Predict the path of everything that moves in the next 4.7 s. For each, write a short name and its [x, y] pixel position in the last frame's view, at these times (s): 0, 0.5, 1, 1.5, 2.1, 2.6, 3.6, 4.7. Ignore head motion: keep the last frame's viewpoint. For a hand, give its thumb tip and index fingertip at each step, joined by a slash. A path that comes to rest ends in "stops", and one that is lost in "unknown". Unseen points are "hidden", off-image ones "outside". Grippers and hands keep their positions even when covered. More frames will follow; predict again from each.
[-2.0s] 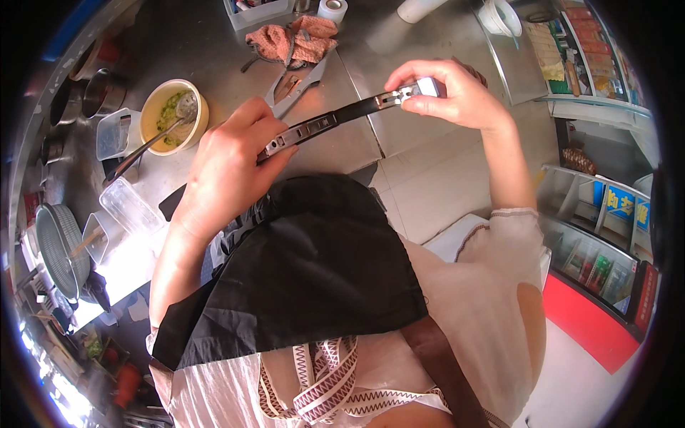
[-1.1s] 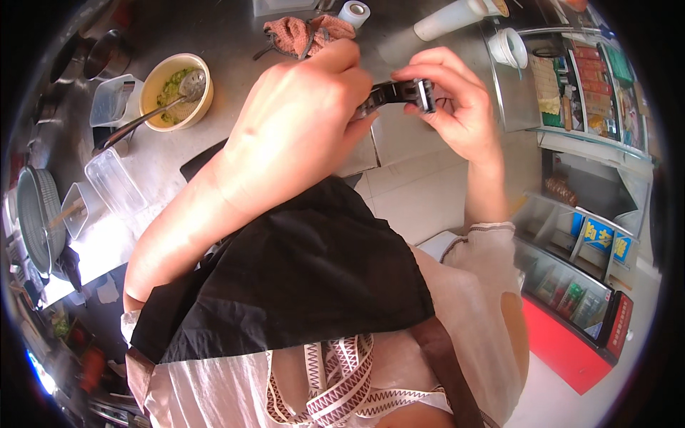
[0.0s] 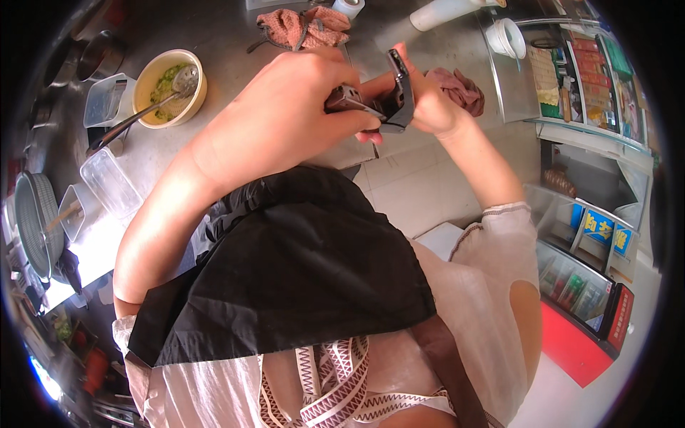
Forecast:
black metal stapler: [380, 103] [350, 91] [361, 65] [351, 84] [346, 102] [346, 100] [337, 90] [336, 100]
left hand: [354, 119]/[350, 96] [316, 107]/[311, 41] [341, 124]/[323, 60] [330, 135]/[318, 78] [345, 149]/[328, 94] [344, 148]/[329, 98] [328, 148]/[302, 116] [321, 118]/[302, 95]
right hand: [404, 40]/[346, 116] [416, 41]/[331, 103] [440, 85]/[336, 46] [503, 184]/[393, 27] [470, 199]/[370, 67] [469, 146]/[381, 70] [360, 59]/[361, 55] [387, 55]/[363, 49]

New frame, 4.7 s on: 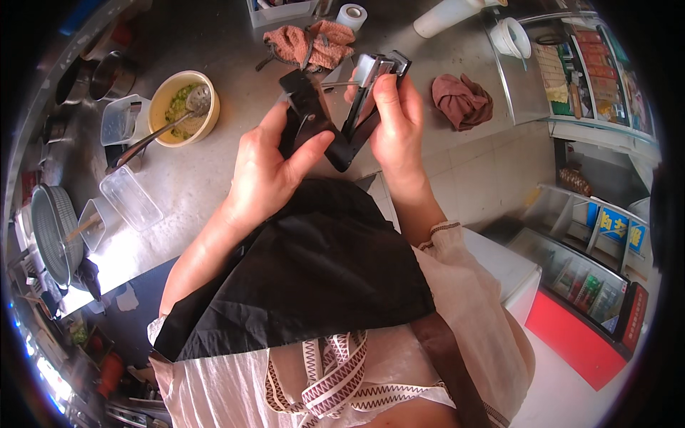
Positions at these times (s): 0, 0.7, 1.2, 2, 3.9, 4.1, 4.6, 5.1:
black metal stapler: [340, 120] [326, 121] [328, 119] [336, 119] [318, 147] [313, 137] [312, 146] [307, 158]
left hand: [327, 138]/[308, 116] [304, 139]/[289, 124] [311, 139]/[290, 137] [306, 145]/[289, 135] [302, 176]/[288, 166] [301, 168]/[286, 160] [306, 175]/[285, 167] [297, 186]/[282, 177]
right hand: [386, 74]/[364, 68] [401, 72]/[371, 71] [381, 79]/[353, 73] [407, 73]/[379, 71] [321, 143]/[316, 127] [314, 140]/[311, 117] [317, 149]/[313, 128] [316, 157]/[312, 139]

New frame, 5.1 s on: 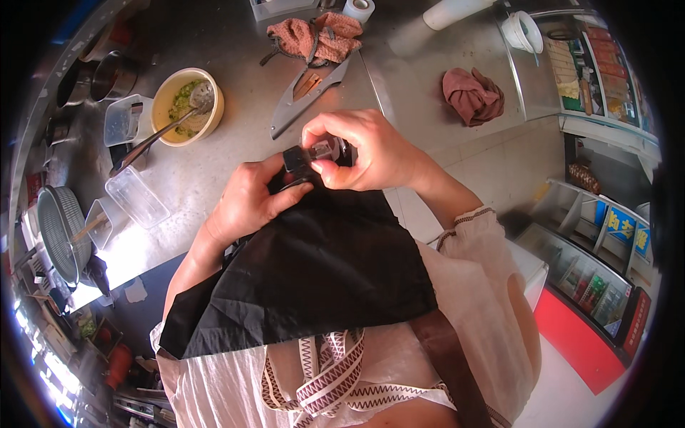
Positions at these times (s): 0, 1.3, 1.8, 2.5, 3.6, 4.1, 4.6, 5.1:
black metal stapler: [312, 159] [317, 182] [319, 182] [283, 147] [287, 152] [317, 144] [302, 114] [322, 113]
left hand: [303, 187]/[288, 177] [270, 218]/[260, 206] [267, 216]/[262, 199] [285, 169]/[280, 157] [267, 141]/[267, 129] [282, 134]/[288, 125] [281, 105]/[297, 104] [300, 115]/[310, 112]
right hand: [322, 159]/[318, 141] [361, 143]/[347, 161] [392, 119]/[369, 145] [290, 161]/[285, 138] [297, 177]/[292, 155] [335, 118]/[301, 161] [314, 128]/[285, 136] [326, 119]/[291, 135]

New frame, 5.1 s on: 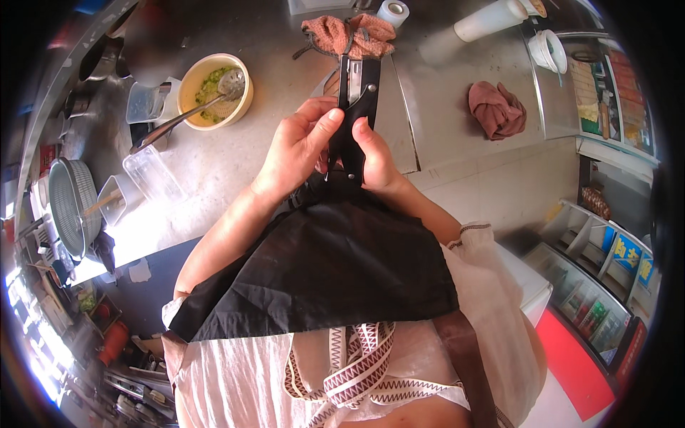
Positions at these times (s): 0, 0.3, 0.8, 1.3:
right hand: [360, 118]/[322, 131] [350, 121]/[320, 133] [348, 134]/[320, 145] [342, 137]/[320, 149]

